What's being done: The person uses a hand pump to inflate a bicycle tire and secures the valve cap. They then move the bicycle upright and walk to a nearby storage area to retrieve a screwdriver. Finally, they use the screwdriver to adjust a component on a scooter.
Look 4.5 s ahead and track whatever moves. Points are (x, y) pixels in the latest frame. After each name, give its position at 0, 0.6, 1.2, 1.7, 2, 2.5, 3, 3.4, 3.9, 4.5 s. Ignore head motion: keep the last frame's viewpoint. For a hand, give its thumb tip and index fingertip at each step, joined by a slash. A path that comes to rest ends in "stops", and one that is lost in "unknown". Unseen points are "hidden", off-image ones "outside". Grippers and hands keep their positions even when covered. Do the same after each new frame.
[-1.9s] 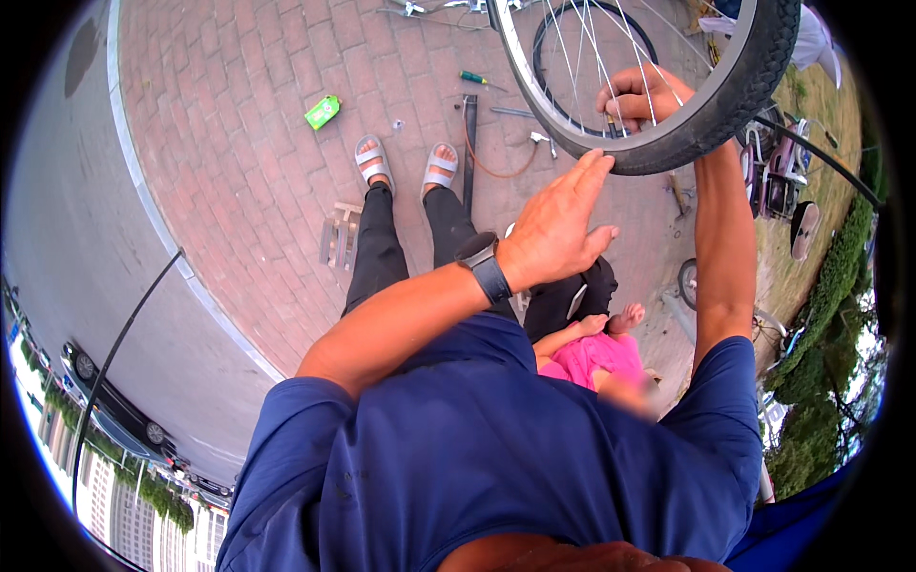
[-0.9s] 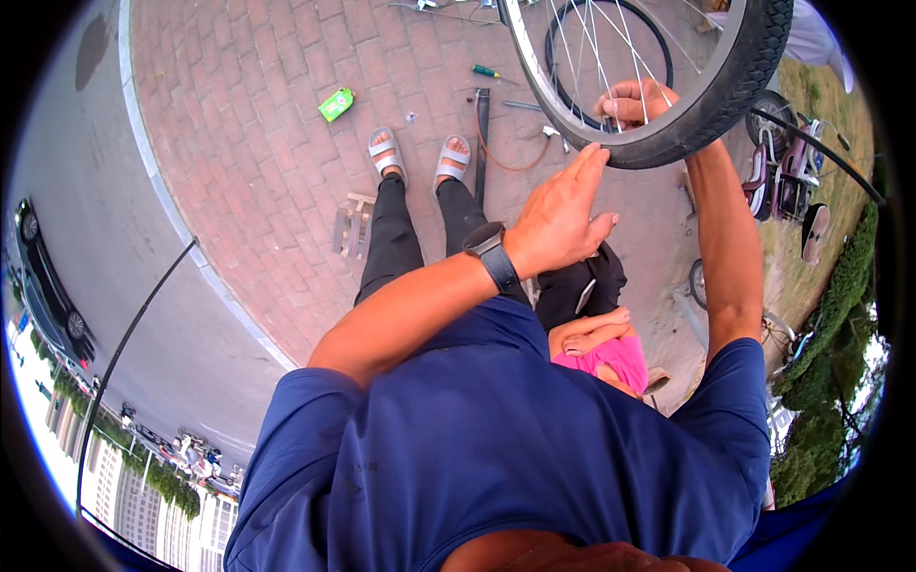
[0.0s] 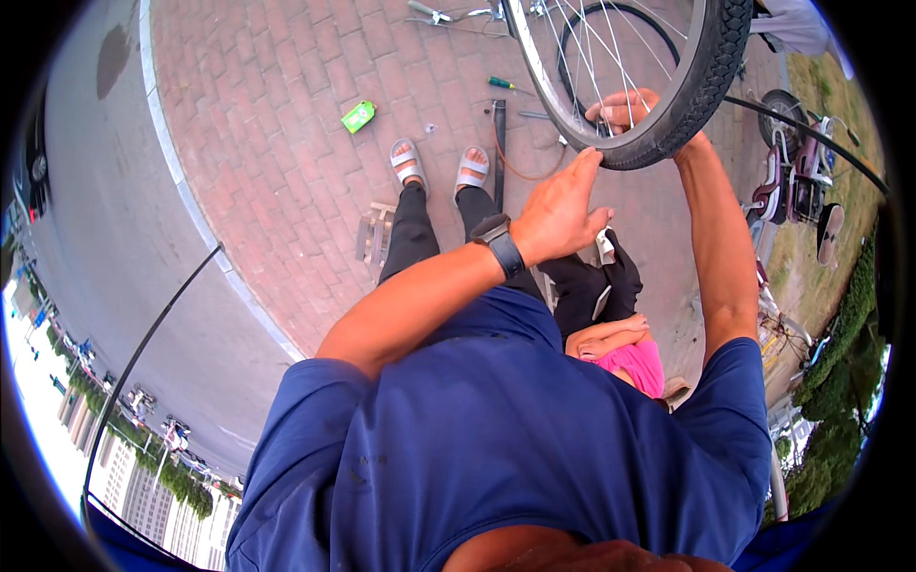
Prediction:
pink bicycle: (624, 46) (632, 44) (628, 49) (633, 53) (634, 43) (636, 40) (626, 29) (614, 25) (604, 42) outside
left hand: (606, 212)/(594, 151) (609, 211)/(597, 154) (609, 211)/(593, 151) (607, 209)/(598, 153) (607, 208)/(595, 165) (607, 207)/(594, 169) (606, 208)/(597, 165) (602, 207)/(596, 164) (594, 199)/(590, 158) (507, 179)/(505, 175)
right hand: (601, 115)/(604, 124) (603, 110)/(604, 119) (601, 110)/(601, 116) (599, 113)/(597, 115) (604, 104)/(611, 119) (600, 107)/(605, 115) (601, 110)/(601, 115) (597, 110)/(599, 118) (603, 106)/(604, 112) (406, 189)/(365, 191)

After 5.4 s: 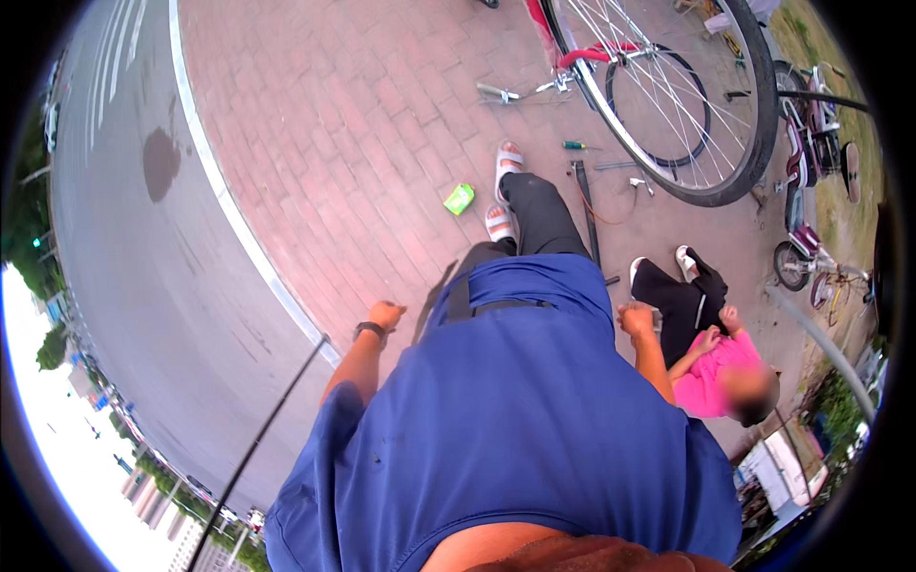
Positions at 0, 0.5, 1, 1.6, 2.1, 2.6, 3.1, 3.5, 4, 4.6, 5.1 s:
pink bicycle: (615, 57) (615, 57) (615, 57) (615, 57) (615, 57) outside outside outside outside outside (468, 3)
left hand: (405, 306)/(396, 311) (350, 120)/(342, 120) (325, 70)/(318, 75) outside outside outside outside outside outside outside outside
right hand: (618, 308)/(617, 312) (578, 134)/(591, 135) (576, 101)/(587, 110) (571, 110)/(580, 129) (577, 111)/(576, 125) (575, 105)/(581, 117) (595, 111)/(598, 117) (612, 77)/(595, 82) (628, 74)/(612, 86) (621, 83)/(629, 91) (589, 127)/(589, 128)

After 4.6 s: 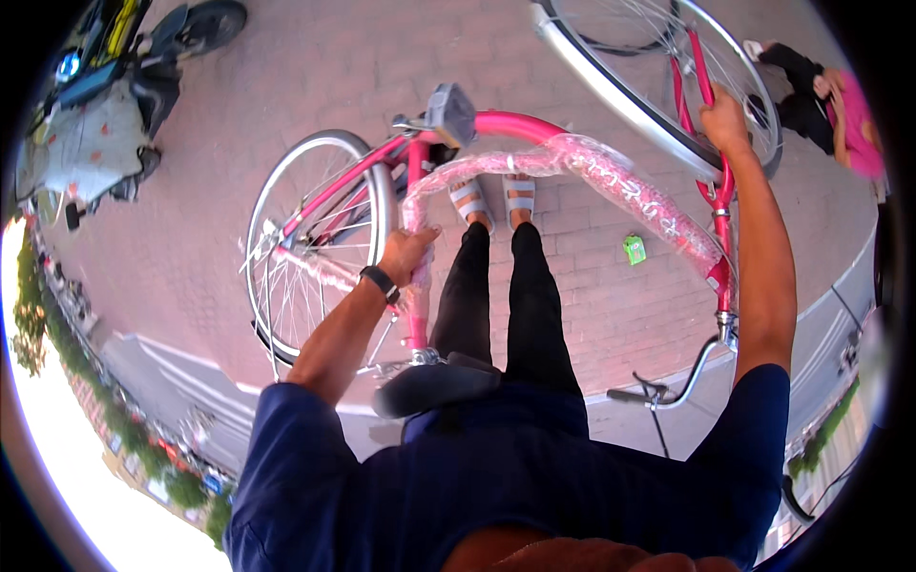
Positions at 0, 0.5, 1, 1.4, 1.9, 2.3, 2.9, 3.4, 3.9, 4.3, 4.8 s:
pink bicycle: (522, 150) (489, 179) (485, 176) (519, 177) (458, 183) (440, 192) (395, 181) (395, 180) (416, 186) (506, 196) (477, 191)
left hand: (438, 231)/(430, 245) (449, 250)/(439, 264) (447, 248)/(442, 263) (436, 257)/(429, 269) (376, 235)/(387, 244) (261, 247)/(273, 253) (272, 233)/(285, 247) (302, 175)/(308, 175) (337, 172)/(323, 164) (440, 156)/(440, 151) (357, 344)/(360, 294)
right hand: (708, 104)/(710, 92) (697, 138)/(692, 132) (701, 139)/(702, 131) (608, 179)/(626, 128) (785, 351)/(829, 329) (821, 252)/(816, 257) (856, 295)/(847, 282) (853, 307)/(845, 309) (848, 349)/(842, 347) (854, 297)/(850, 285) (809, 208)/(807, 196)

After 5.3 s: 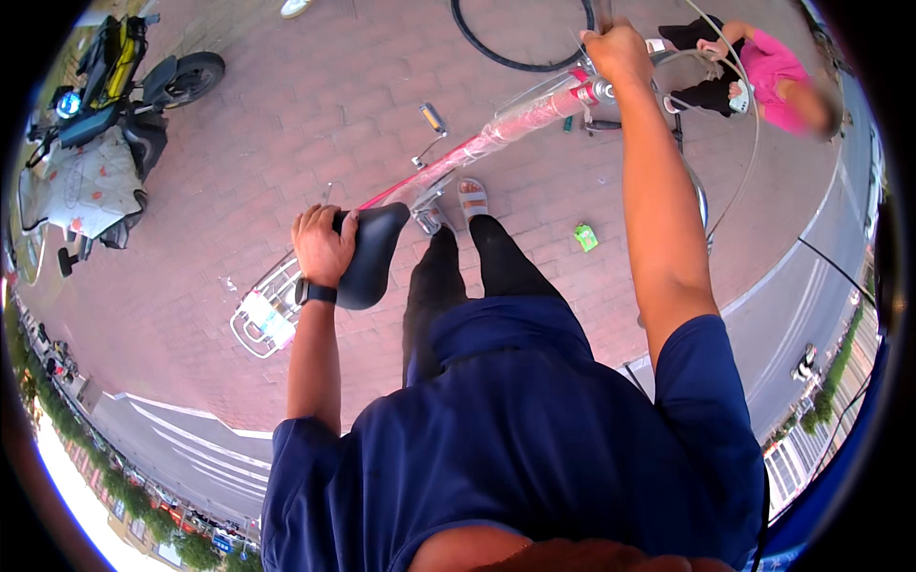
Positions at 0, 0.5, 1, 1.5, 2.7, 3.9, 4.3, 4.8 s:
pink bicycle: (472, 150) (455, 164) (457, 168) (450, 170) stops
left hand: (353, 214)/(339, 211) (341, 192)/(331, 198) (340, 214)/(321, 202) (342, 238)/(315, 213) (457, 342)/(434, 334) (489, 427)/(480, 429) (457, 411)/(450, 412) (322, 390)/(313, 385)
right hand: (587, 33)/(607, 28) (615, 80)/(637, 43) (703, 220)/(742, 191) (735, 214)/(762, 183) (588, 358)/(606, 342) (673, 528)/(667, 550) (630, 304)/(635, 296) (404, 379)/(396, 363)

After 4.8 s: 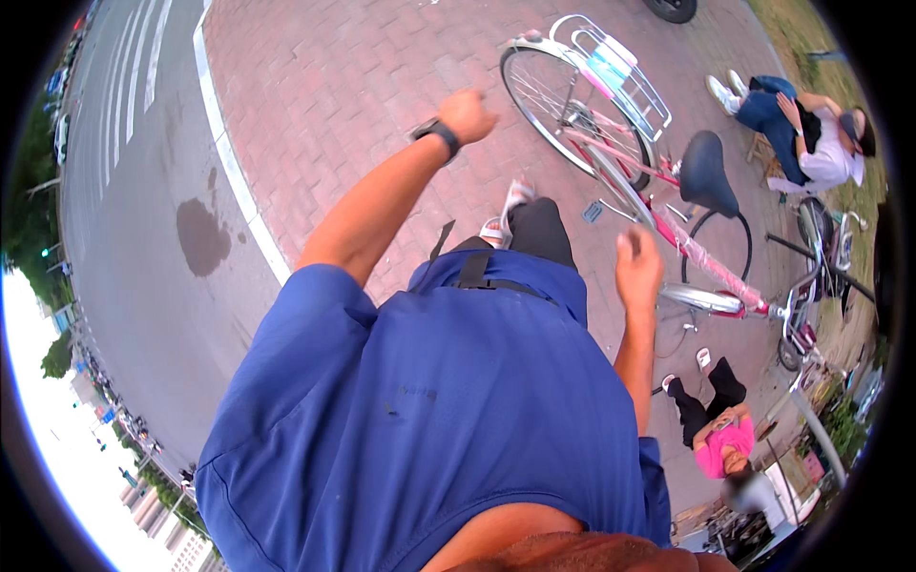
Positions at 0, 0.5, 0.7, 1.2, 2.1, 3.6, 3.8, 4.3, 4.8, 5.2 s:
left hand: (491, 115)/(479, 99) (479, 43)/(470, 42) (468, 20)/(455, 18) outside/(402, 3) outside unknown
right hand: (621, 240)/(632, 228) outside outside (641, 59)/(663, 69) (588, 22)/(595, 34) outside outside outside stops

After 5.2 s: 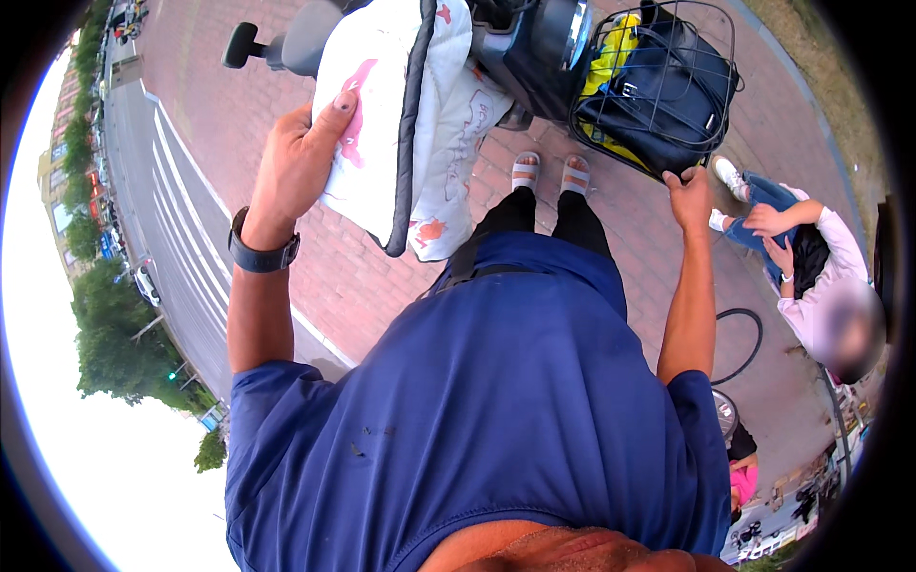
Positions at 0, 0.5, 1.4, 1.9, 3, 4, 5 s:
black electric scooter with white quilted cover: (472, 79) (460, 73) (478, 76) (477, 71) (472, 72) (491, 82) (491, 82)
left hand: (349, 98)/(354, 126) (333, 97)/(345, 119) (323, 105)/(348, 108) (346, 91)/(371, 119) outside/(500, 5) (374, 131)/(371, 124) (460, 261)/(447, 249)
right hand: (668, 174)/(685, 177) (666, 173)/(683, 182) (670, 181)/(683, 184) (606, 158)/(637, 142) (353, 135)/(411, 73) (421, 344)/(421, 344) (361, 351)/(363, 346)

